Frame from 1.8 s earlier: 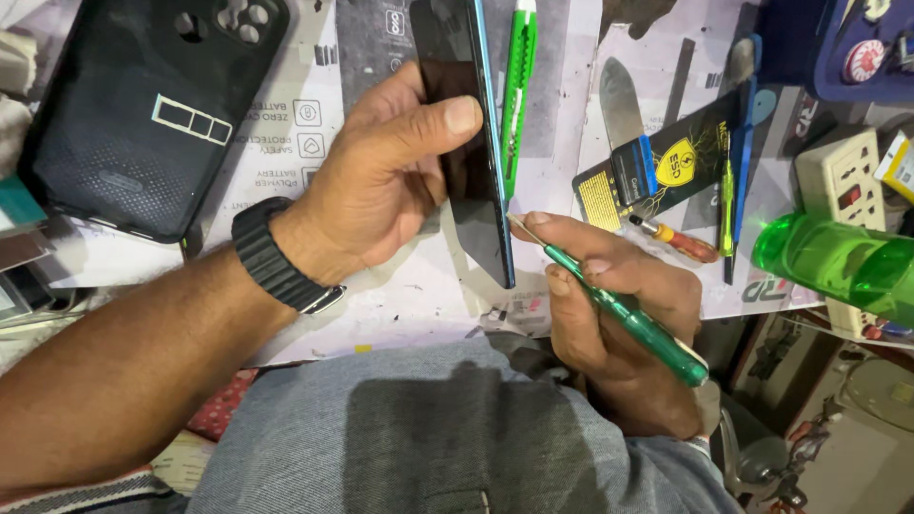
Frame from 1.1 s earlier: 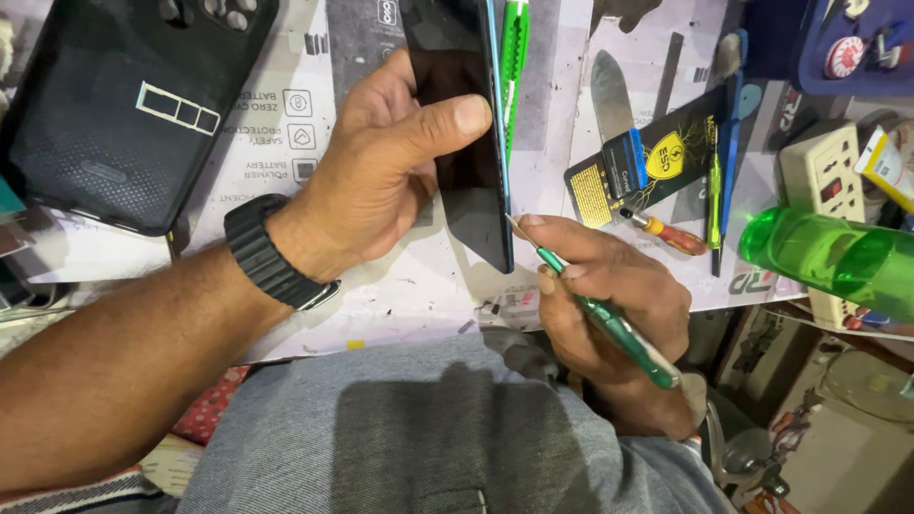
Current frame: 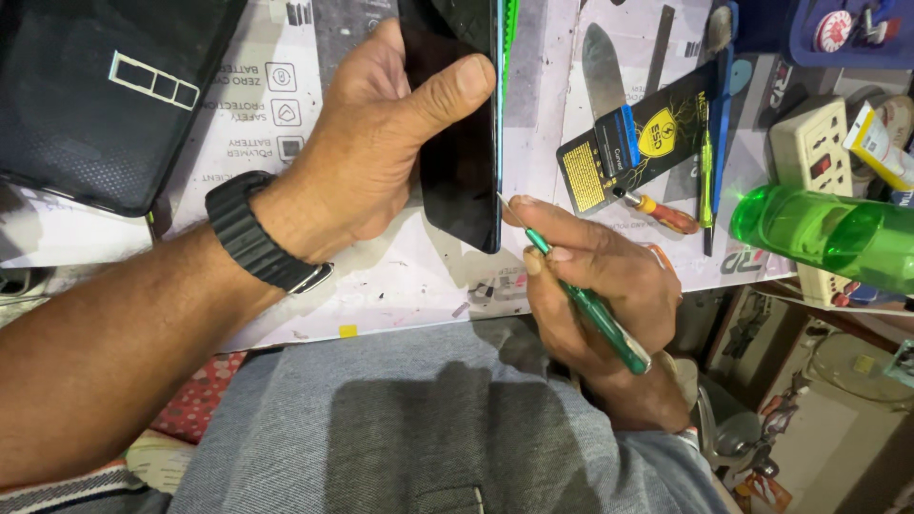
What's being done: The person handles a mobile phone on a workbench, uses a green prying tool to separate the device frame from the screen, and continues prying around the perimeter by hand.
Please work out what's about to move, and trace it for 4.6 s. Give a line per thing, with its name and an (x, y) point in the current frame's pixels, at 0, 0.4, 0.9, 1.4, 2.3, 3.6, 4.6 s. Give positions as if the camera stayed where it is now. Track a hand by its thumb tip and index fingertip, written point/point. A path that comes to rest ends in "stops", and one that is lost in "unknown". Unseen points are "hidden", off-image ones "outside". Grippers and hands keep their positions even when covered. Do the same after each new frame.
blue-framed smartphone: (456, 94) (456, 92) (486, 123) (452, 111) (446, 76) (460, 115) (476, 135)
green-handled prying screwdriver: (581, 293) (582, 293) (597, 297) (602, 287) (593, 276) (602, 250) (640, 197)
left hand: (472, 70)/(479, 42) (474, 75)/(476, 40) (492, 114)/(507, 74) (488, 97)/(502, 55) (479, 58)/(475, 31) (496, 107)/(503, 42) (521, 130)/(522, 61)
right hand: (528, 245)/(574, 252) (529, 247)/(570, 250) (541, 268)/(575, 257) (541, 249)/(587, 246) (537, 245)/(577, 242) (549, 217)/(594, 213) (588, 155)/(635, 155)

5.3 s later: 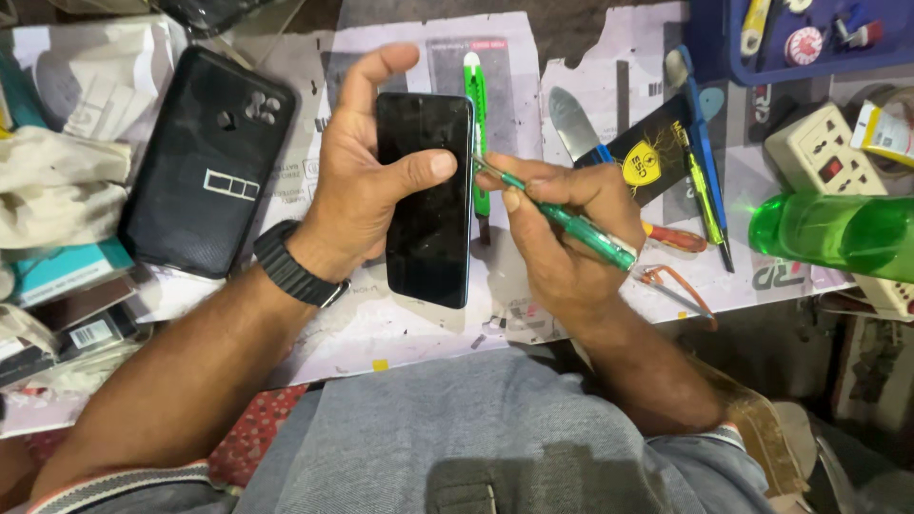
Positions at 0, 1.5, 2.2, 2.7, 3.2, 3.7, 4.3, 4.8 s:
blue-framed smartphone: (426, 200) (422, 246) (408, 246) (407, 245) (416, 237) (413, 237) (416, 239) (423, 235)
green-handled prying screwdriver: (557, 216) (469, 320) (444, 334) (446, 332) (483, 331) (476, 333) (461, 341) (471, 338)
left hand: (446, 160)/(421, 94) (373, 116)/(403, 169) (359, 111)/(399, 165) (355, 110)/(397, 163) (357, 107)/(398, 155) (356, 106)/(395, 156) (364, 109)/(398, 150) (365, 113)/(389, 155)
right hand: (515, 196)/(541, 191) (437, 284)/(453, 280) (413, 294)/(435, 298) (416, 299)/(438, 298) (451, 294)/(475, 298) (444, 299)/(465, 301) (431, 299)/(452, 309) (440, 301)/(454, 305)

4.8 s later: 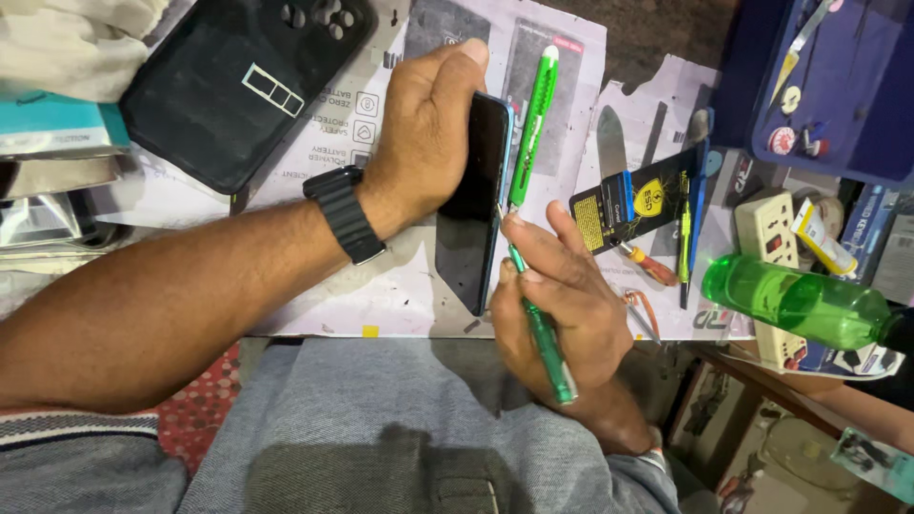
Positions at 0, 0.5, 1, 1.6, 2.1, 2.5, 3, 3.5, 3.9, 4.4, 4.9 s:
blue-framed smartphone: (478, 200) (480, 195) (476, 206) (477, 208) (480, 211) (485, 209) (476, 230) (497, 245) (494, 247) (478, 264) (480, 258)
green-handled prying screwdriver: (538, 314) (617, 211) (562, 204) (633, 245) (565, 227) (568, 208) (557, 215) (562, 241) (567, 243) (669, 227) (634, 261)
left hand: (470, 52)/(468, 106) (466, 53)/(470, 106) (477, 57)/(479, 112) (477, 58)/(477, 122) (484, 62)/(485, 134) (508, 94)/(482, 141) (508, 118)/(486, 150) (516, 108)/(514, 159) (517, 135)/(512, 182) (494, 172)/(485, 200) (494, 170)/(492, 189)
right hand: (501, 270)/(540, 278) (580, 240)/(607, 222) (499, 230)/(510, 204) (556, 209)/(552, 199) (488, 226)/(497, 197) (485, 226)/(499, 189) (480, 240)/(490, 205) (499, 238)/(512, 214) (500, 251)/(514, 220) (610, 211)/(588, 193) (586, 251)/(574, 230)

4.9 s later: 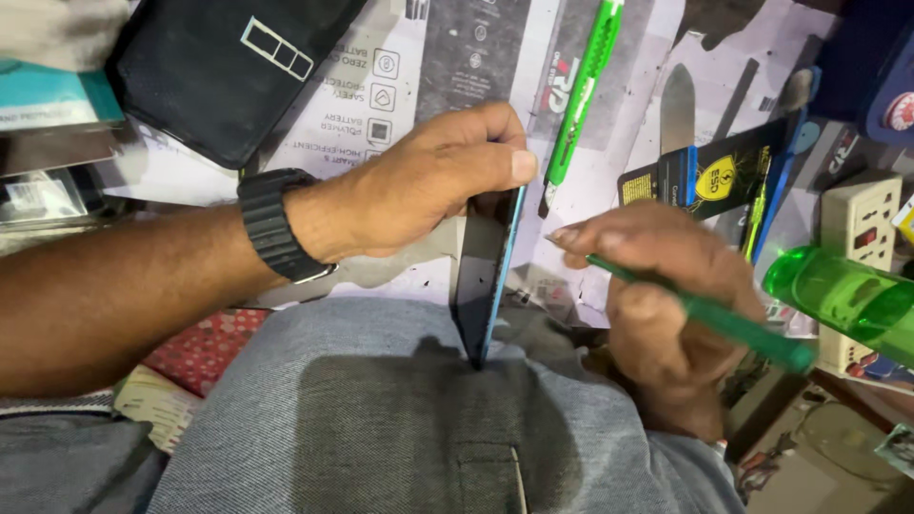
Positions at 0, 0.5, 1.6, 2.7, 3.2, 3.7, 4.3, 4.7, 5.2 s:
green-handled prying screwdriver: (683, 301) (627, 328) (538, 349) (610, 321) (603, 325) (608, 309) (596, 319) (592, 325) (607, 312)
left hand: (521, 163)/(518, 183) (527, 169)/(511, 183) (532, 167)/(502, 177) (507, 163)/(517, 177) (513, 166)/(511, 185) (514, 174)/(508, 193) (511, 172)/(526, 190) (493, 198)/(523, 189) (512, 248)/(521, 172)
right hand: (624, 280)/(611, 253) (557, 313)/(595, 290) (503, 284)/(547, 297) (552, 268)/(600, 273) (546, 283)/(593, 274) (557, 273)/(601, 257) (549, 270)/(591, 270) (545, 277)/(590, 271) (564, 277)/(589, 261)

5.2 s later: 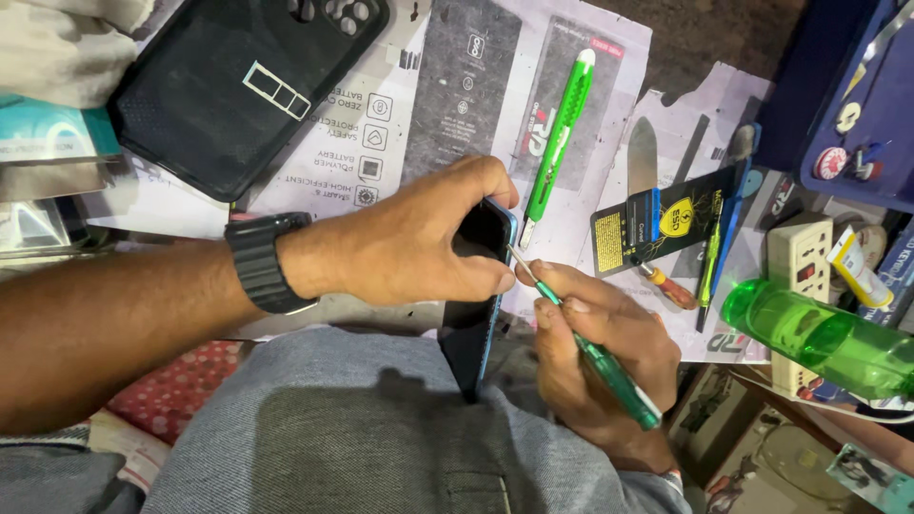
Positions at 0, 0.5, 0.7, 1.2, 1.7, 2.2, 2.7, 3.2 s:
green-handled prying screwdriver: (587, 344) (585, 387) (587, 396) (582, 410) (583, 399) (595, 403) (609, 391) (629, 369)
left hand: (499, 281)/(508, 209) (500, 315)/(514, 226) (495, 315)/(512, 229) (502, 311)/(502, 222) (509, 300)/(498, 212) (512, 303)/(496, 222) stops
right hand: (547, 310)/(571, 297) (539, 335)/(582, 340) (540, 339)/(583, 346) (538, 344)/(579, 359) (545, 330)/(586, 344) (552, 335)/(595, 347) (569, 329)/(613, 334) (584, 312)/(625, 321)

